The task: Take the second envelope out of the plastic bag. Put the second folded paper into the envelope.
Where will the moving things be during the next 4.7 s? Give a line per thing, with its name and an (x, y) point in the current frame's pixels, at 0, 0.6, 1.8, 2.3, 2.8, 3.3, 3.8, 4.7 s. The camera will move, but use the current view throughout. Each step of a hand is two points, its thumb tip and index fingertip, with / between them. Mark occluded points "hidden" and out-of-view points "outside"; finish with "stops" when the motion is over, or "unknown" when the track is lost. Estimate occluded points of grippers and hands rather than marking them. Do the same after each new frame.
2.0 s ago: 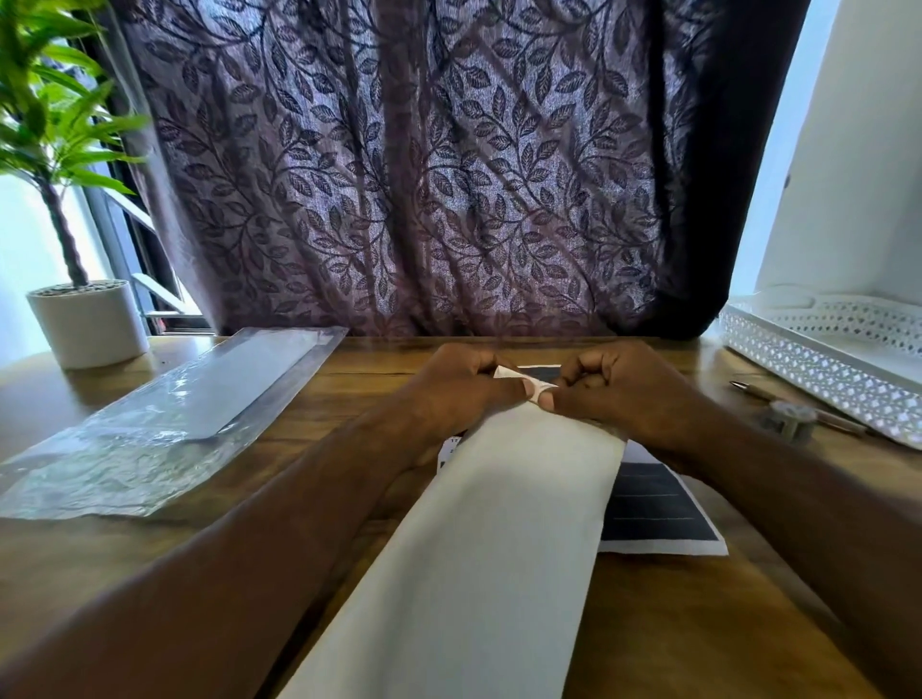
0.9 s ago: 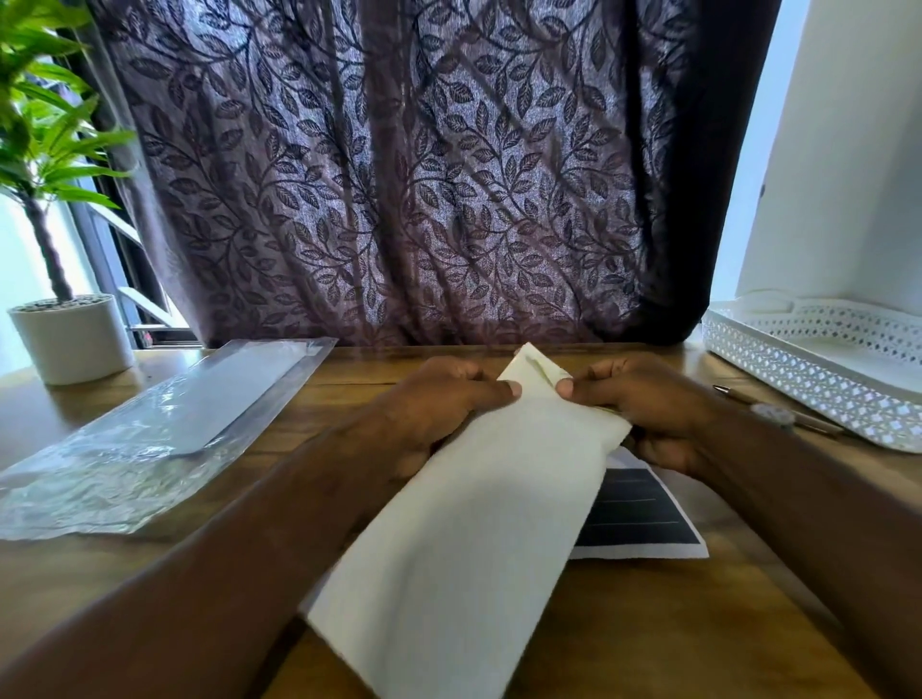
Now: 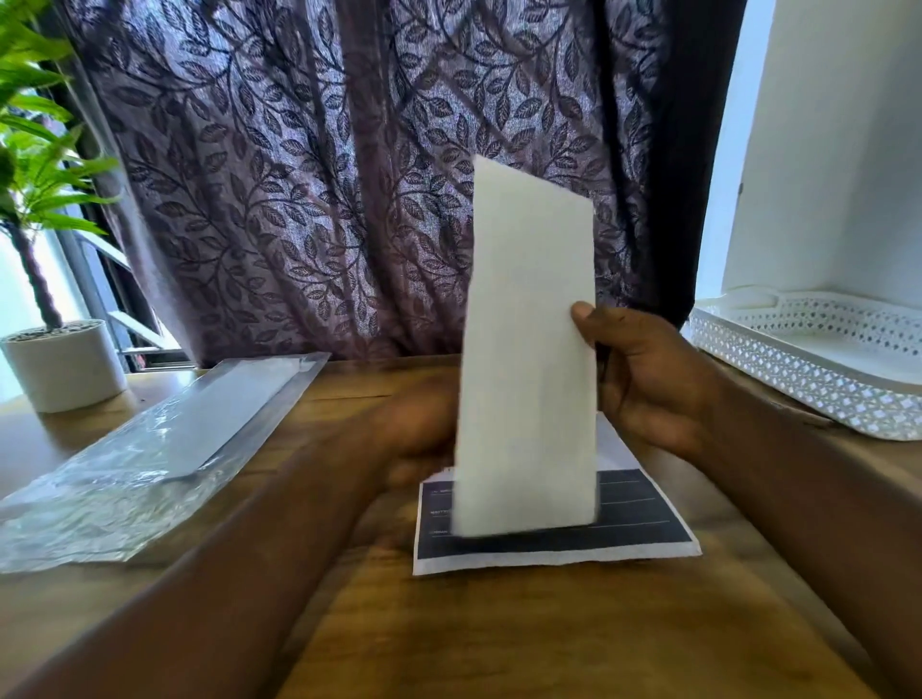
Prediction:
white envelope: (529, 353) (575, 470) (541, 482) (527, 483) stops
small tape roll: (755, 417) (755, 417) (755, 417) (673, 410) (572, 382) (574, 371) (574, 381) (576, 381)
left hand: (498, 370)/(552, 369) (456, 374)/(456, 384) (534, 421)/(513, 421) (571, 395)/(565, 399) (559, 392)/(568, 371) (571, 383)/(563, 352) (546, 371)/(552, 360) (553, 370)/(547, 368)
right hand: (570, 313)/(547, 320) (545, 396)/(560, 399) (741, 377)/(749, 377) (695, 416)/(688, 407) (585, 414)/(578, 390) (580, 401)/(570, 377) (589, 401)/(575, 387) (582, 406)/(575, 384)

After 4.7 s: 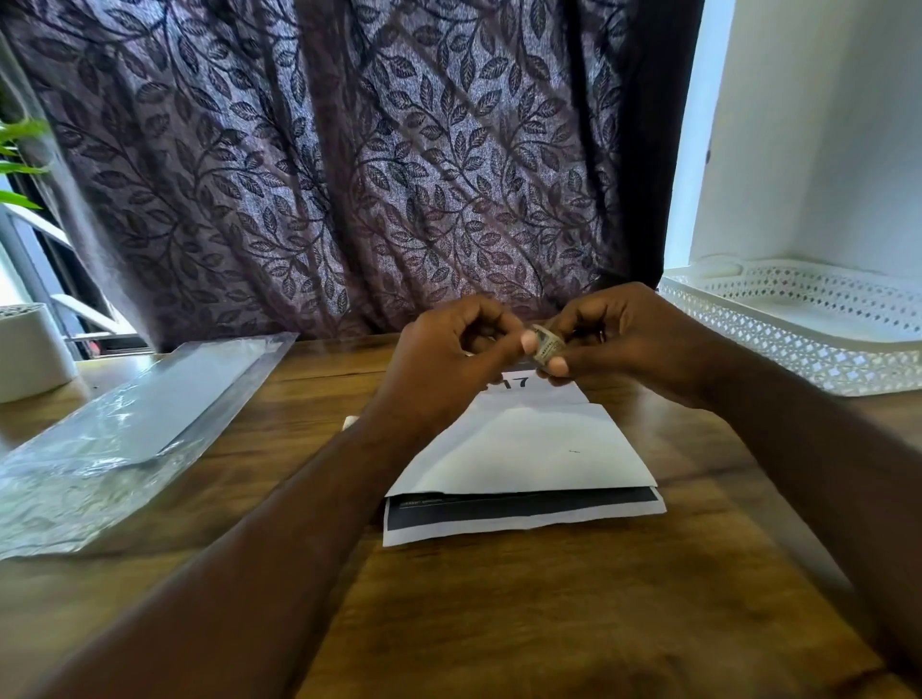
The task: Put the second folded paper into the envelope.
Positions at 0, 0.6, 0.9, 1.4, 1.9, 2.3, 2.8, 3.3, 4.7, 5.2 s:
small tape roll: (545, 346) (533, 339) (537, 338) (545, 341) (647, 366) (694, 378) hidden hidden (701, 367) (701, 367)
small piece of tape: hidden hidden (511, 317) (497, 317) (568, 363) (604, 385) (569, 385) (572, 378) (578, 404) (578, 404)
left hand: (522, 337)/(516, 335) (509, 319)/(503, 335) (493, 308)/(499, 319) (487, 306)/(500, 318) (560, 352)/(552, 364) (587, 382)/(570, 402) (551, 399)/(546, 388) (571, 402)/(528, 393) (565, 436)/(554, 390) (566, 434)/(555, 396)
right hand: (551, 372)/(544, 352) (541, 364)/(552, 352) (545, 363)/(557, 347) (555, 369)/(565, 350) (643, 386)/(632, 334) (693, 395)/(682, 358) (564, 353)/(574, 387) (573, 382)/(581, 395) (568, 399)/(602, 401) (566, 398)/(603, 396)

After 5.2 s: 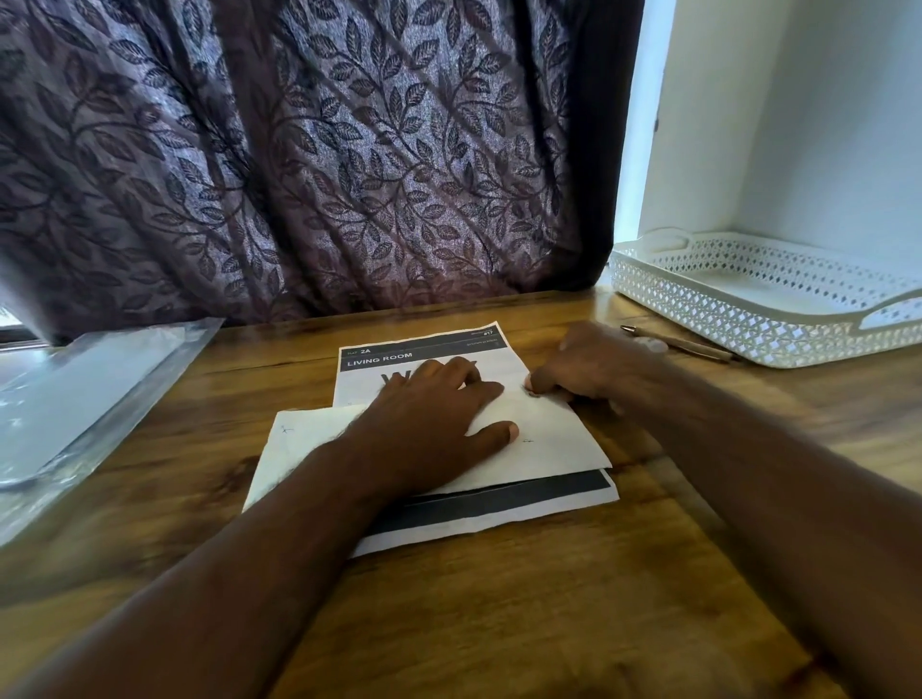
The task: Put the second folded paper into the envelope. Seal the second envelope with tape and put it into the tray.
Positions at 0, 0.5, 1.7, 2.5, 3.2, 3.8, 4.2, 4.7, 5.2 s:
white envelope: (483, 468) (483, 468) (483, 468) (483, 468) (483, 468) (483, 468) (451, 443) (466, 355) (460, 346)
small piece of tape: (529, 388) (527, 391) (535, 391) (537, 393) (532, 393) (529, 394) (533, 383) (566, 324) (562, 327)
left hand: (515, 422)/(504, 381) (523, 422)/(508, 367) (529, 418)/(539, 384) (529, 420)/(531, 392) (526, 421)/(512, 373) (530, 423)/(504, 353) (477, 382)/(475, 339) (303, 311)/(314, 328) (317, 315)/(325, 331)
right hand: (517, 382)/(554, 378) (514, 387)/(556, 379) (537, 391)/(562, 385) (550, 394)/(562, 388) (536, 386)/(555, 385) (520, 401)/(517, 380) (527, 386)/(527, 384) (560, 324)/(560, 329) (567, 337)/(560, 335)

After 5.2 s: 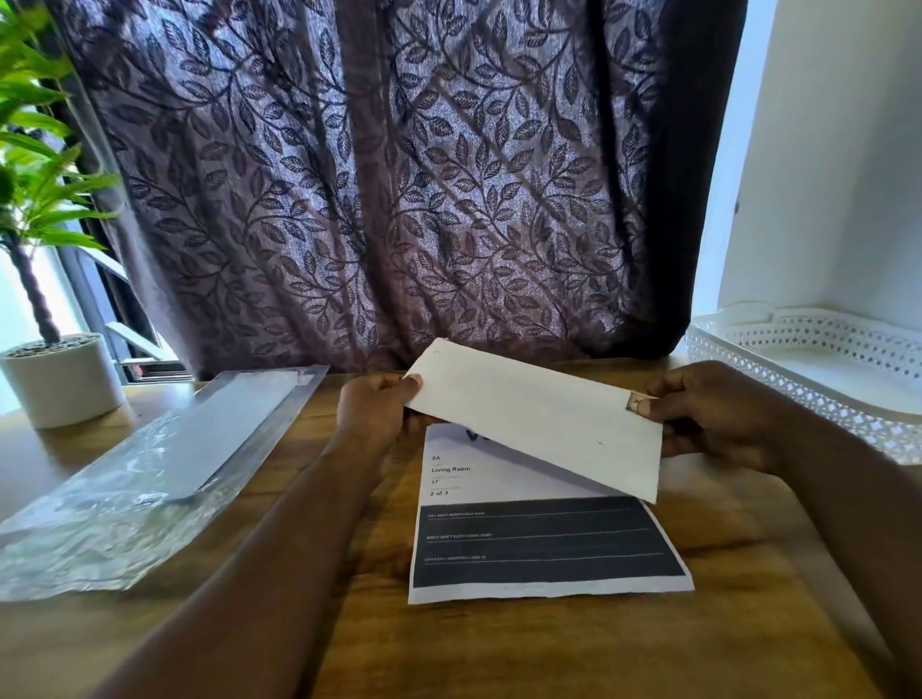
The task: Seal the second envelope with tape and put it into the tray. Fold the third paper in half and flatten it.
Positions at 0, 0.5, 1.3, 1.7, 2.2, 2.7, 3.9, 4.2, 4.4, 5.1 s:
white envelope: (540, 415) (751, 328) (848, 370) (840, 379) (816, 372) (816, 372) (816, 372) hidden hidden hidden
printed WS 17 paper sheet: (533, 487) (533, 487) (533, 487) (533, 487) (533, 487) (533, 487) (509, 491) (510, 489) (511, 484) (517, 494)
left hand: (417, 378)/(422, 391) (644, 364)/(654, 378) (906, 447)/(865, 414) (911, 482)/(863, 416) (853, 424)/(852, 385) (546, 423)/(553, 420) (421, 399)/(411, 360) (422, 381)/(416, 354) (422, 374)/(422, 359) (434, 394)/(443, 394)
right hand: (644, 414)/(636, 411) (882, 357)/(880, 357) outside outside (871, 361)/(867, 372) (612, 438)/(601, 430) (551, 435)/(556, 406) (582, 405)/(570, 398) (584, 404)/(575, 404) (584, 404)/(579, 395)

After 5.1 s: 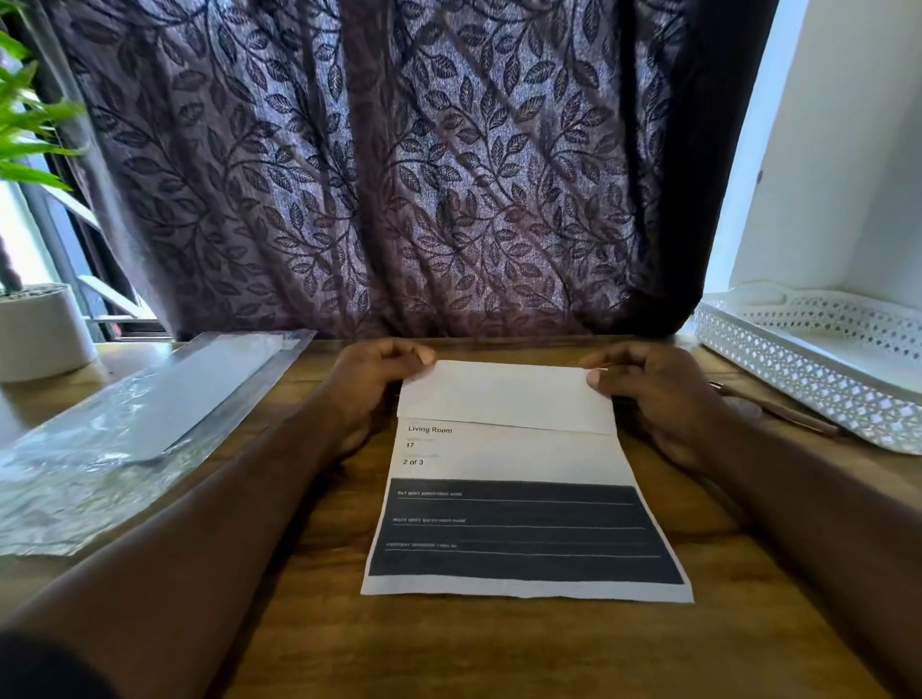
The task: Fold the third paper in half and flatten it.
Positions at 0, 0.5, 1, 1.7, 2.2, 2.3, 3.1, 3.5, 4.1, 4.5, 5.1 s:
printed WS 17 paper sheet: (511, 468) (524, 482) (539, 498) (494, 479) (463, 473) (474, 467) (497, 449) (506, 409) (503, 440) (523, 457) (501, 468)
left hand: (426, 360)/(435, 360) (475, 370)/(474, 371) (478, 377)/(479, 374) (449, 368)/(447, 365) (490, 366)/(492, 364) (474, 367)/(473, 366) (401, 360)/(400, 363) (418, 360)/(429, 349) (426, 393)/(433, 365) (466, 390)/(469, 388) (454, 390)/(460, 386)
right hand: (588, 377)/(582, 367) (537, 372)/(528, 362) (548, 382)/(555, 394) (572, 379)/(579, 383) (547, 374)/(554, 378) (555, 373)/(562, 377) (575, 399)/(569, 389) (590, 380)/(584, 361) (580, 400)/(576, 381) (553, 392)/(546, 385) (541, 400)/(557, 419)

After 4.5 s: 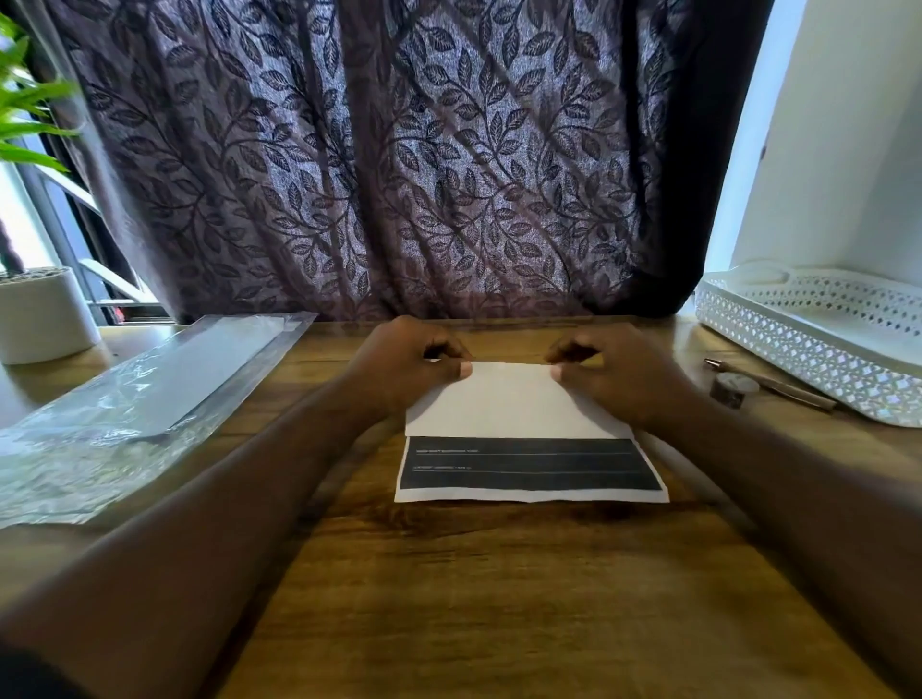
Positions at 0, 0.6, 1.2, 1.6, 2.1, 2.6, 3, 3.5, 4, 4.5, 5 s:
printed WS 17 paper sheet: (521, 429) (498, 439) (468, 428) (449, 424) (496, 406) (503, 391) (500, 351) (508, 318) (518, 327) (599, 284) (571, 296)
left hand: (466, 367)/(468, 364) (454, 366)/(459, 362) (444, 363)/(446, 366) (506, 358)/(507, 360) (415, 344)/(413, 354) (415, 331)/(410, 334) (418, 341)/(434, 324) (396, 292)/(433, 311) (445, 353)/(448, 340) (513, 348)/(518, 328) (489, 349)/(491, 331)
right hand: (552, 368)/(545, 361) (540, 376)/(555, 394) (558, 368)/(560, 374) (531, 361)/(536, 361) (582, 351)/(585, 353) (584, 356)/(583, 348) (613, 323)/(594, 334) (584, 343)/(572, 335) (598, 326)/(589, 324) (508, 348)/(493, 351) (606, 288)/(584, 288)

